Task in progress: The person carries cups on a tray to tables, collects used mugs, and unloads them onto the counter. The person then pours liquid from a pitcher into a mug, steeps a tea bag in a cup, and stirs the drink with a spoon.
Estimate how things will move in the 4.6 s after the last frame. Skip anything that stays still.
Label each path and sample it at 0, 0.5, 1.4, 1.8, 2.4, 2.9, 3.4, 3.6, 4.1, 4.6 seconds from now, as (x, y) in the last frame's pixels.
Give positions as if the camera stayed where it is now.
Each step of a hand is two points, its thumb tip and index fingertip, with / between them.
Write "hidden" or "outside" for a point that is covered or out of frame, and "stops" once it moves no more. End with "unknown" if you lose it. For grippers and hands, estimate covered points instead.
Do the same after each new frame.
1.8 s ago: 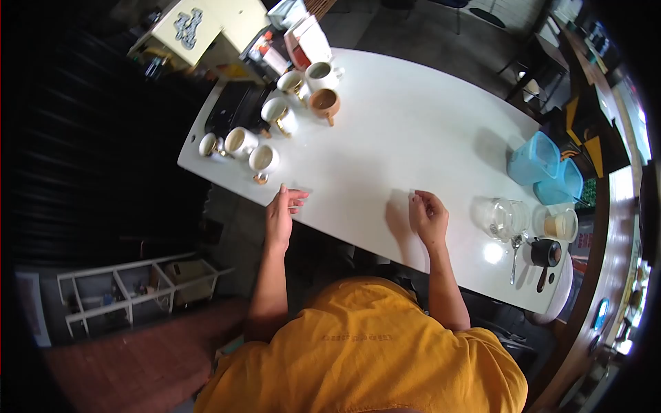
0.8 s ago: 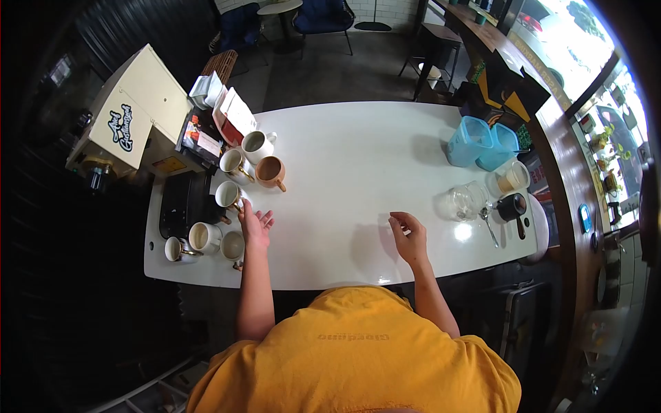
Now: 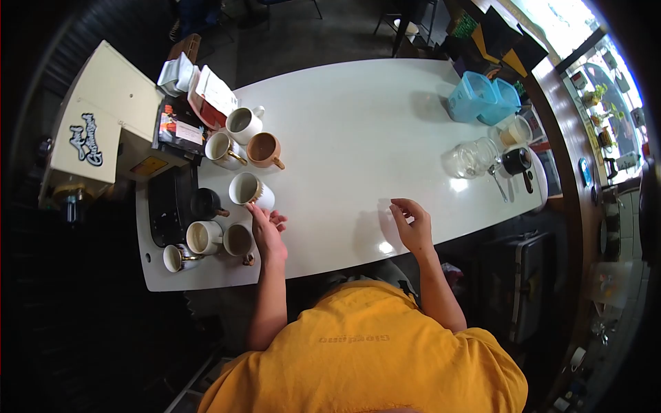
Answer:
white mug with gold handle and trim: (251, 192) (414, 263) outside outside (493, 405) outside outside stops
left hand: (247, 205)/(268, 213) (389, 262)/(377, 271) (483, 410)/(474, 409) outside (497, 395)/(493, 392) outside outside outside stops
right hand: (396, 208)/(394, 202) (408, 283)/(428, 242) outside outside outside outside unknown

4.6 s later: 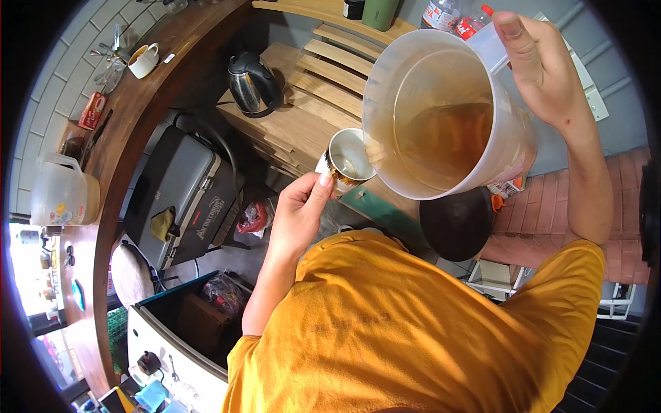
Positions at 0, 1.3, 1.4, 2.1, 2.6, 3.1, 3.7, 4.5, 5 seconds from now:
white mug with gold handle and trim: (350, 159) (354, 164) (353, 166) (358, 176) stops
round translucent plastic pitcher: (445, 115) (440, 121) (441, 122) (450, 132) stops
left hand: (326, 173)/(335, 196) (329, 179)/(335, 203) (329, 181)/(335, 205) (334, 191)/(340, 214) unknown
right hand: (504, 20)/(507, 54) (477, 22)/(494, 49) (479, 24)/(495, 51) (496, 41)/(510, 65) (503, 48)/(513, 72) (501, 43)/(517, 69) (499, 41)/(512, 67) (497, 43)/(511, 68) (500, 49)/(510, 72)

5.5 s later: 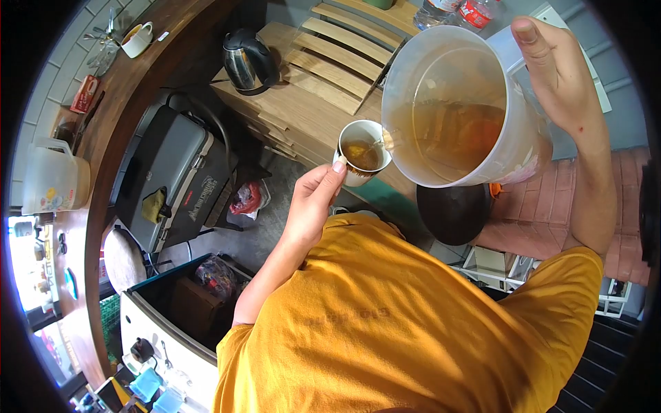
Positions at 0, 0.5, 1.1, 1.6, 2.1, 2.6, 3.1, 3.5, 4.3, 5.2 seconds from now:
white mug with gold handle and trim: (364, 151) (367, 153) (367, 153) (369, 154) (366, 156) (363, 156) (360, 156) (357, 156) (321, 139) (278, 123)
round translucent plastic pitcher: (465, 107) (469, 112) (469, 113) (470, 114) (469, 118) (466, 118) (461, 117) (457, 116) (420, 108) (414, 109)
left hand: (339, 165)/(337, 191) (342, 166)/(342, 192) (343, 166)/(342, 192) (343, 167)/(342, 194) (341, 169)/(341, 195) (337, 170)/(337, 197) (334, 171)/(335, 197) (333, 172)/(334, 197) (292, 155)/(298, 181) (246, 141)/(257, 168)
right hand: (516, 25)/(527, 56) (524, 30)/(534, 61) (524, 32)/(538, 59) (525, 35)/(539, 62) (527, 34)/(542, 61) (525, 32)/(539, 60) (522, 30)/(531, 58) (516, 26)/(527, 57) (511, 41)/(494, 76) (460, 127)/(444, 129)

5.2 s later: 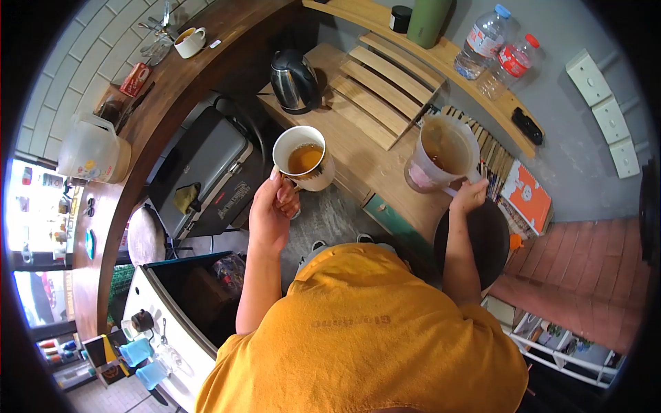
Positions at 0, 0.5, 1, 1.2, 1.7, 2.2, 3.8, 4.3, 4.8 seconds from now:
white mug with gold handle and trim: (304, 158) (286, 139) (167, 130) (147, 114) (149, 87) (156, 79) stops
tea bag with string and tag: hidden hidden hidden (182, 39) (182, 39) (184, 38) (141, 76) stops
left hand: (272, 171)/(278, 196) (261, 162)/(270, 180) (152, 149)/(161, 161) (134, 133)/(143, 141) (138, 100)/(145, 105) (144, 90)/(151, 96) (156, 94)/(156, 101) stops
right hand: (486, 179)/(470, 179) (502, 160)/(502, 163) (275, 63)/(279, 57) (211, 57)/(216, 49) (204, 50)/(210, 44) (204, 35)/(208, 35) (118, 48)/(118, 47) (139, 59)/(150, 61) (124, 54)/(125, 62)

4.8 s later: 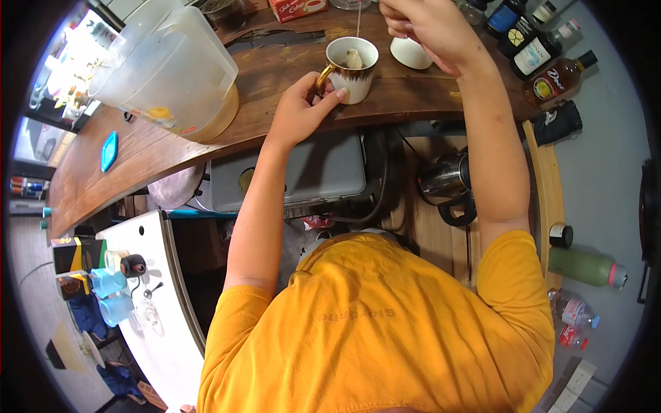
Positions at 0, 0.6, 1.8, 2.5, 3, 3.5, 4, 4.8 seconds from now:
right hand: outside/(357, 3) (373, 4)/(354, 9) outside/(374, 10) (389, 7)/(378, 17) (386, 14)/(375, 25) outside/(373, 8) (377, 7)/(360, 13) (369, 3)/(352, 5)

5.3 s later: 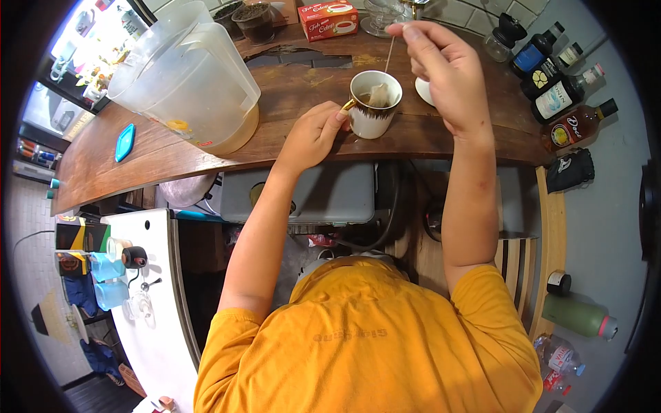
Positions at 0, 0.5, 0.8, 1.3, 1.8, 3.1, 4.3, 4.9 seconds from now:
right hand: (406, 33)/(387, 33) (395, 40)/(380, 41) (395, 37)/(378, 40) (400, 47)/(383, 49) (405, 46)/(389, 47) (409, 48)/(392, 47) (376, 64)/(364, 63) (378, 56)/(366, 57)

